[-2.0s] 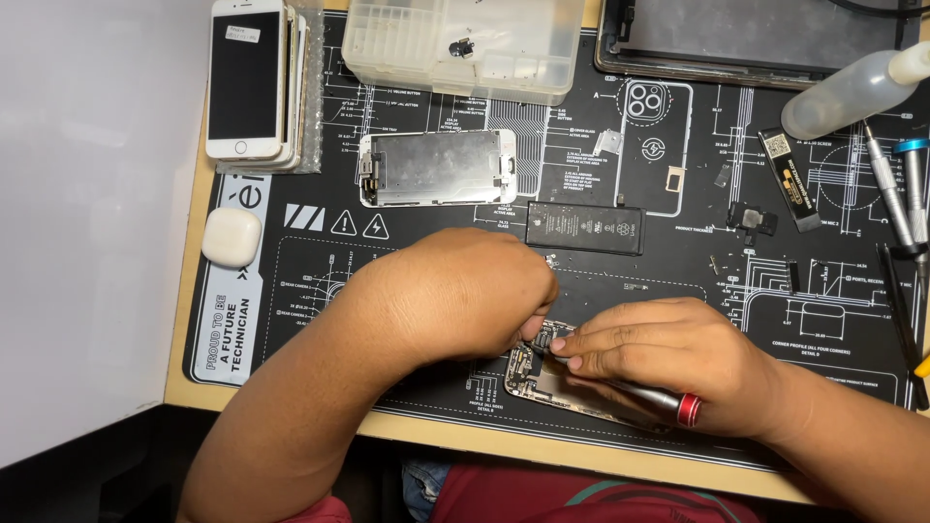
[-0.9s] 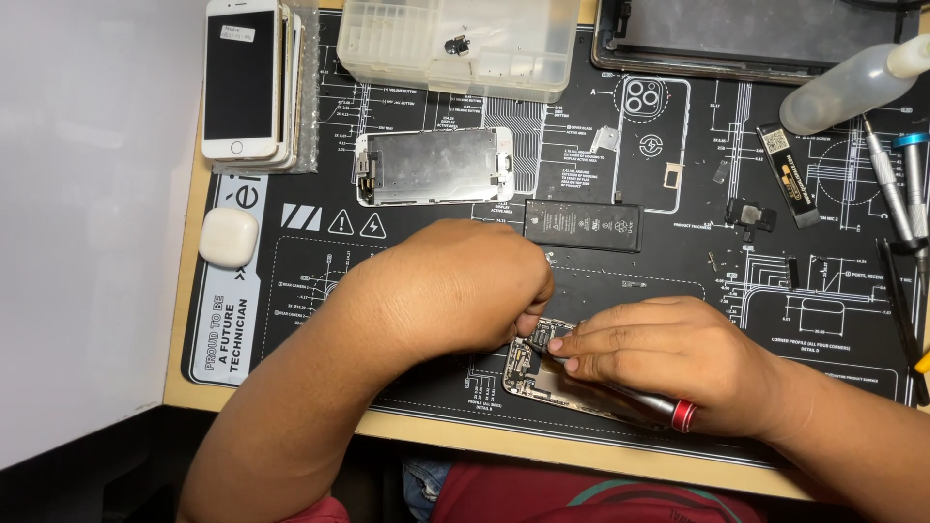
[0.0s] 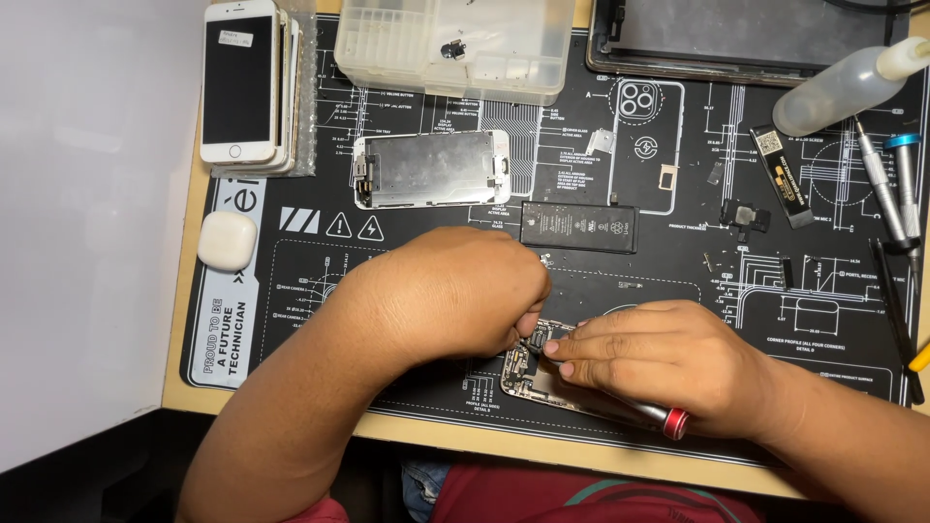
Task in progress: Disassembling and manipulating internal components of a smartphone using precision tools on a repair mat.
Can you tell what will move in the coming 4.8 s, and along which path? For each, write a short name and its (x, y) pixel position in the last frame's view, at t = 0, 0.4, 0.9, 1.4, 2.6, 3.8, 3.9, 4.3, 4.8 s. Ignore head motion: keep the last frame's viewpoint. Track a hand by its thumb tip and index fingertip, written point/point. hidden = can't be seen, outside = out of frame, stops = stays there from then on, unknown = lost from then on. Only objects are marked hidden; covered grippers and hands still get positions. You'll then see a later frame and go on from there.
silver screwdriver with red cap: (610, 389) (611, 396) (678, 381) (723, 352) (733, 353) (872, 369) (862, 379) (685, 353) (680, 339)
left hand: (513, 326)/(513, 333) (518, 337)/(501, 323) (521, 315)/(512, 313) (574, 296)/(571, 298) (543, 283)/(561, 286) (548, 334)/(570, 321) (548, 338)/(568, 321) (532, 330)/(556, 339) (497, 302)/(533, 314)
right hand: (605, 386)/(566, 373) (600, 391)/(567, 380) (612, 367)/(622, 359) (651, 332)/(680, 321) (675, 332)/(713, 322) (867, 357)/(777, 342) (824, 350)/(756, 340) (663, 378)/(662, 358) (653, 368)/(685, 352)

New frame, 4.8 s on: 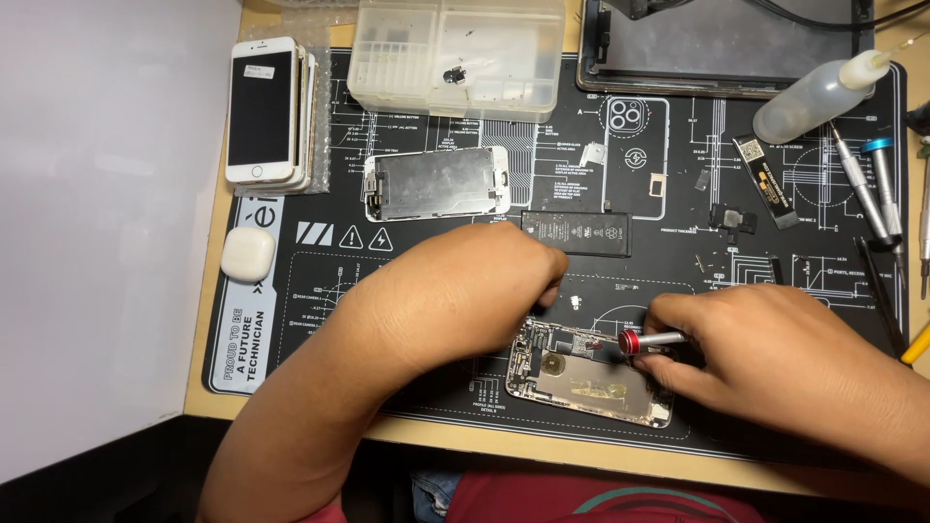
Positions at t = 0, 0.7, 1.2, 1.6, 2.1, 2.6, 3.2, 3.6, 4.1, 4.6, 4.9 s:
silver screwdriver with red cap: (677, 337) (672, 340) (673, 338) (674, 336) (682, 330) (656, 356) (653, 353) (689, 356) (681, 360) (678, 352) (669, 345)
narrow dark logic board: (580, 343) (592, 346) (599, 347) (605, 348) (611, 350) (599, 346) (580, 303) (565, 270) (391, 62) (398, 41) (399, 40)
left hand: (500, 302)/(534, 313) (567, 338)/(570, 328) (585, 331)/(575, 341) (587, 339)/(584, 338) (580, 360)/(585, 321) (554, 338)/(578, 322) (569, 342)/(591, 318) (542, 290)/(539, 268) (387, 84)/(381, 59) (391, 57)/(400, 37) (390, 44)/(397, 19)
right hand: (653, 365)/(684, 350) (651, 360)/(684, 350) (652, 359)/(687, 351) (652, 359)/(686, 349) (662, 355)/(669, 344) (633, 376)/(651, 348) (630, 374)/(667, 355) (624, 357)/(639, 319) (619, 352)/(634, 335) (621, 348)/(638, 333) (620, 350)/(641, 331)

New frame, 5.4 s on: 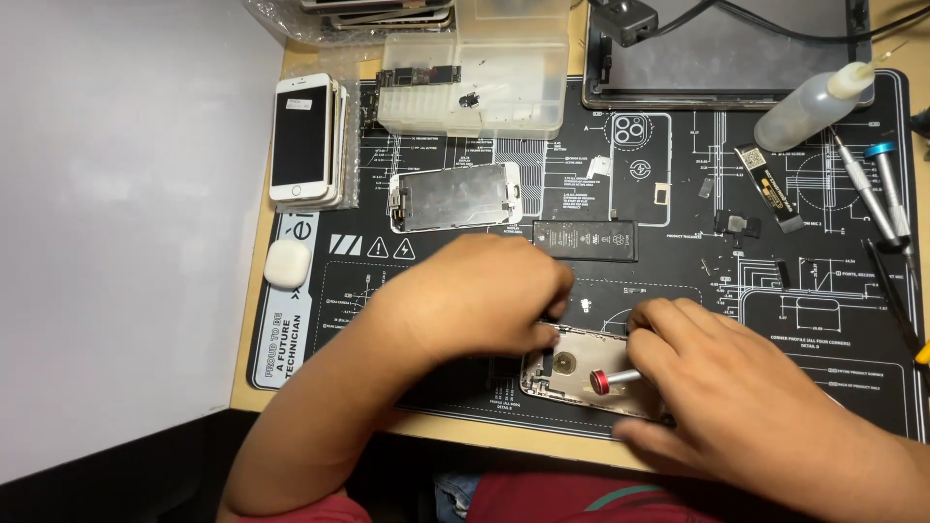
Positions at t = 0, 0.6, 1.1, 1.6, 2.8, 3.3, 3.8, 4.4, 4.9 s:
silver screwdriver with red cap: (635, 375) (655, 337) (685, 319) (758, 288) (831, 279) (760, 307) (687, 310) (683, 305) (662, 269)
open phone rear housing: (597, 372) (601, 340) (624, 300) (616, 308) (590, 278) (589, 277) (590, 282) stops
left hand: (547, 337)/(545, 316) (552, 315)/(530, 296) (577, 284)/(610, 215) (599, 252)/(616, 205) (565, 227)/(615, 198) (558, 230)/(617, 193) (560, 243)/(619, 201) (564, 247)/(620, 207) (558, 237)/(604, 199)
right hand: (625, 437)/(646, 373) (621, 391)/(656, 346) (613, 375)/(675, 334) (664, 308)/(740, 327) (898, 297)/(855, 284) (740, 303)/(753, 262) (679, 306)/(675, 287) (675, 301)/(668, 286) (667, 284)/(669, 264)

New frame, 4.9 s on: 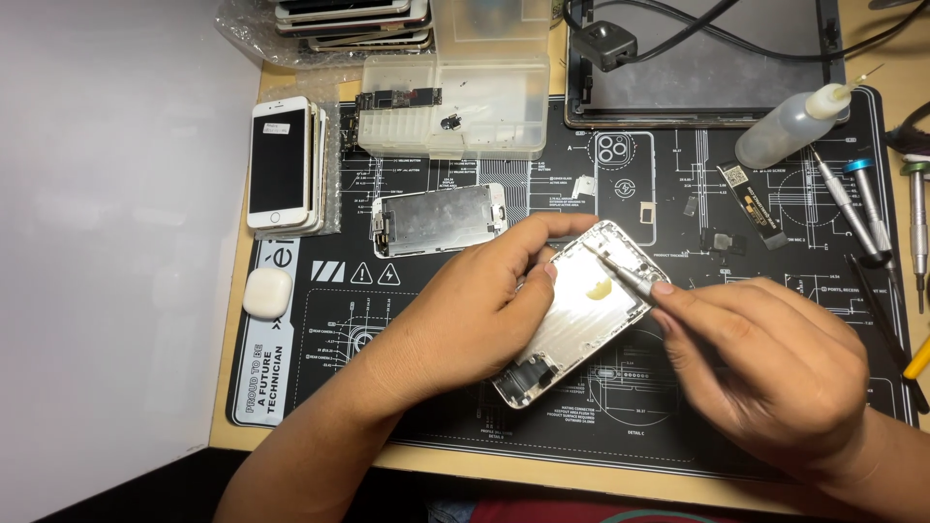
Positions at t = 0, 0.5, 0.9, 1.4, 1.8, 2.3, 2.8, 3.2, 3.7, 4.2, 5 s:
silver screwdriver with red cap: (654, 298) (643, 303) (640, 302) (638, 302) (641, 300) (633, 296) (641, 296) (639, 294) (636, 294) (637, 302) (754, 317)
open phone rear housing: (581, 314) (583, 326) (586, 330) (586, 329) (586, 326) (581, 319) (588, 318) (585, 316) (584, 312) (578, 314) (505, 335)
left hand: (548, 266)/(592, 225) (548, 289)/(607, 230) (550, 292)/(606, 235) (553, 289)/(604, 233) (554, 282)/(602, 228) (547, 281)/(596, 224) (553, 278)/(598, 223) (564, 262)/(597, 215) (561, 259)/(596, 214) (555, 259)/(593, 212) (465, 305)/(528, 208)
right hand: (660, 313)/(661, 292) (657, 332)/(647, 294) (663, 345)/(649, 300) (653, 343)/(650, 300) (659, 330)/(656, 291) (645, 334)/(644, 291) (666, 332)/(651, 286) (660, 332)/(648, 289) (653, 328)/(648, 294) (656, 340)/(650, 306) (762, 346)/(766, 307)

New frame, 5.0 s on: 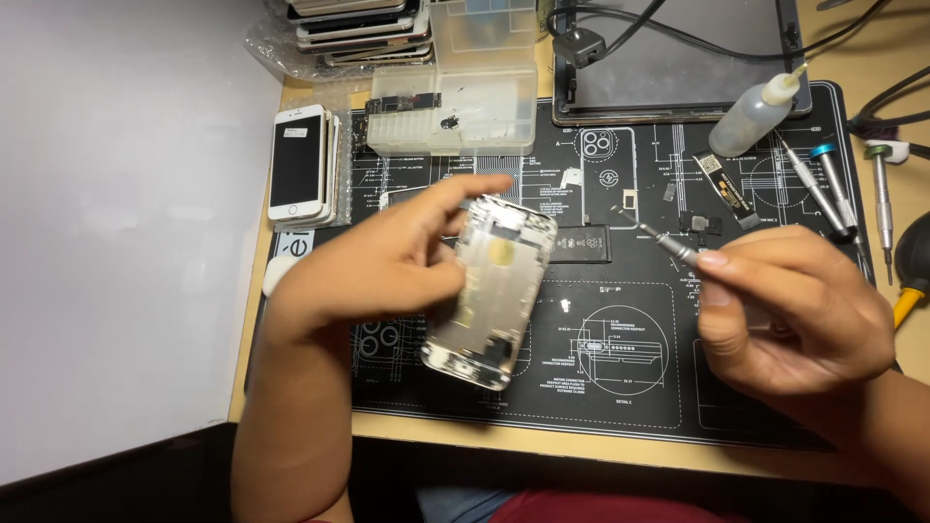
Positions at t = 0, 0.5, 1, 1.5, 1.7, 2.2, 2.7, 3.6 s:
silver screwdriver with red cap: (705, 264) (754, 228) (693, 255) (606, 302) (578, 303) (551, 300) (546, 295) (545, 293)
open phone rear housing: (491, 292) (609, 361) (476, 323) (480, 336) (481, 337) (486, 353) stops
left hand: (457, 268)/(512, 183) (600, 322)/(615, 298) (447, 309)/(450, 249) (451, 334)/(455, 270) (453, 334)/(446, 275) (459, 342)/(438, 298) (461, 341)/(438, 303) (459, 273)/(481, 284)
right hand: (713, 289)/(715, 255) (767, 233)/(761, 222) (704, 258)/(704, 247) (619, 324)/(607, 298) (587, 321)/(572, 287) (569, 310)/(545, 285) (565, 308)/(538, 286) (563, 303)/(541, 285)

